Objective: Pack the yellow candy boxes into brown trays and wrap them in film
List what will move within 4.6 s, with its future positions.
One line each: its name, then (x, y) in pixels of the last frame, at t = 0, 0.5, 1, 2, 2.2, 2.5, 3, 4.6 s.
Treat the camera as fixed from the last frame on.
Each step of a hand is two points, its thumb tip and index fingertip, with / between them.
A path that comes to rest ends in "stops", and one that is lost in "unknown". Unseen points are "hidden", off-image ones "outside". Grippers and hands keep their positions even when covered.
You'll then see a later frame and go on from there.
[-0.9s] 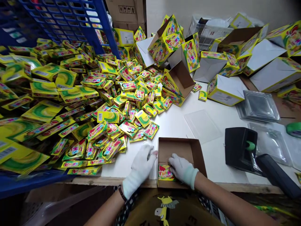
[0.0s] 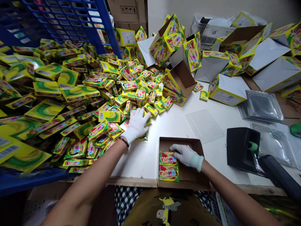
yellow candy box: hidden hidden hidden (156, 145) (161, 148) (185, 168) (181, 169) (186, 173)
yellow candy box: hidden hidden (140, 135) (140, 135) (140, 135) (140, 135) (143, 135) (182, 159)
left hand: (148, 126)/(150, 115) (158, 139)/(158, 134) (131, 131)/(134, 126) (157, 152)/(151, 138) (160, 158)/(161, 142) (175, 173)/(171, 169) (141, 141)/(141, 134) (142, 129)/(144, 122)
right hand: (175, 154)/(171, 153) (173, 143)/(172, 138) (173, 142)/(170, 141) (166, 148)/(162, 145) (172, 142)/(166, 136) (190, 163)/(184, 161) (184, 167)/(180, 162) (178, 153)/(177, 150)

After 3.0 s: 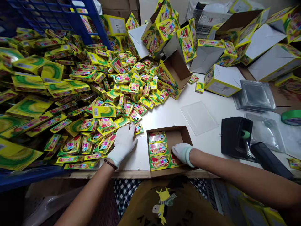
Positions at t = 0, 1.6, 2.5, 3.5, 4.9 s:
yellow candy box: (137, 129) (177, 150) (179, 150) stops
yellow candy box: hidden (138, 117) (178, 138) stops
left hand: (135, 136)/(135, 128) (137, 124)/(138, 116) (173, 159)/(170, 153) (189, 160)/(187, 140) (137, 128)/(139, 123)
right hand: (179, 158)/(175, 154) (173, 145)/(172, 143) (183, 137)/(179, 134) (185, 132)/(182, 133) (160, 111)/(157, 104)

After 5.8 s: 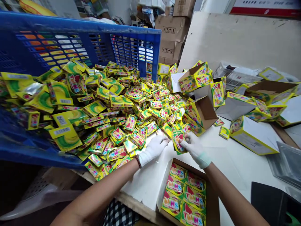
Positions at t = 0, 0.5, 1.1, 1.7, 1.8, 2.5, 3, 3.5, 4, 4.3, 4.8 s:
stack of yellow candy boxes: (180, 142) (183, 142) (175, 147) (178, 146) (179, 147) (181, 147) (180, 145) (179, 203) (175, 205) (179, 211) (176, 209)
left hand: (168, 141)/(170, 141) (141, 141)/(140, 137) (145, 136)/(141, 125) (174, 134)/(174, 133) (180, 136)/(180, 134) (174, 140)/(175, 134) (176, 138)/(175, 132) (158, 180)/(169, 171) (171, 200)/(166, 179) (168, 201)/(163, 177) (144, 176)/(139, 159)
right hand: (179, 140)/(182, 138) (181, 142)/(181, 137) (178, 151)/(173, 143) (183, 154)/(180, 141) (183, 154)/(183, 138) (183, 160)/(187, 137) (178, 155)/(176, 141) (182, 207)/(178, 200) (178, 198)/(172, 195) (177, 193)/(173, 197) (175, 176)/(172, 170)

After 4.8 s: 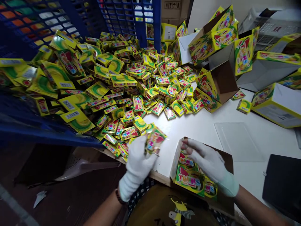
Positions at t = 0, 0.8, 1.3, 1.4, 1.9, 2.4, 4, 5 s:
stack of yellow candy boxes: (154, 139) (173, 119) (180, 122) (181, 123) (181, 122) (193, 110) (189, 161) (189, 163)
left hand: (156, 151)/(149, 137) (147, 122)/(149, 121) (161, 109)/(159, 108) (158, 112)/(156, 108) (173, 104)/(171, 108) (179, 107)/(176, 106) (183, 158)/(179, 144) (183, 115)/(182, 113)
right hand: (186, 151)/(183, 145) (174, 120)/(172, 119) unknown

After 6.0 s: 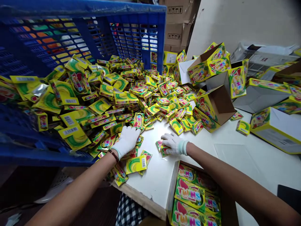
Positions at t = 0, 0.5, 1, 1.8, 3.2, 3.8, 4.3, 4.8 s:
brown cardboard tray: (200, 198) (200, 198) (200, 198) (200, 198) (200, 198) (200, 198) (202, 196) (205, 201)
stack of yellow candy boxes: (162, 148) (164, 147) (165, 150) (170, 142) (187, 169) (187, 170) (190, 167) (190, 167)
left hand: (136, 136)/(139, 136) (158, 138)/(162, 136) (152, 131)/(151, 124) (162, 136)/(161, 129) (193, 208)/(197, 186) (188, 200)/(190, 183) (178, 167)/(182, 157) unknown
right hand: (166, 153)/(163, 146) (167, 153)/(159, 142) (169, 154)/(162, 144) (170, 152)/(167, 136) (193, 162)/(192, 162) (194, 172)/(192, 167) (204, 181)/(201, 167) (208, 181)/(205, 170)

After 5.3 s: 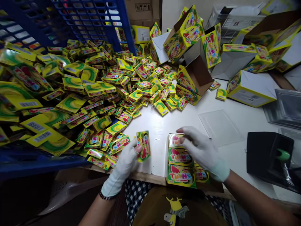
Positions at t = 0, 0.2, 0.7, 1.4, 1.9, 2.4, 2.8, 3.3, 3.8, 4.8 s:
yellow candy box: (143, 146) (159, 152) (205, 173) (202, 174) stops
yellow candy box: (138, 146) (138, 146) (139, 143) (159, 140) (210, 158) (197, 159) (202, 158) (202, 158) (202, 158) hidden
yellow candy box: hidden (120, 144) (120, 144) (120, 144) (120, 144) (134, 140) (174, 135) (192, 139) (200, 146) hidden
left hand: (142, 145)/(145, 139) (159, 147)/(168, 150) (145, 146)/(137, 138) (157, 135)/(157, 141) (172, 147)/(167, 133) (139, 146)/(132, 137) (179, 138)/(170, 131) (191, 134)/(188, 134) (189, 156)/(187, 138) (152, 156)/(155, 143)
right hand: (182, 138)/(178, 132) (168, 144)/(161, 134) (215, 168)/(212, 167) (200, 171)/(198, 165) (216, 153)/(210, 151) (198, 156)/(196, 153) (197, 145)/(195, 143) (205, 150)/(200, 141) (211, 146)/(206, 143) (202, 150)/(195, 148)

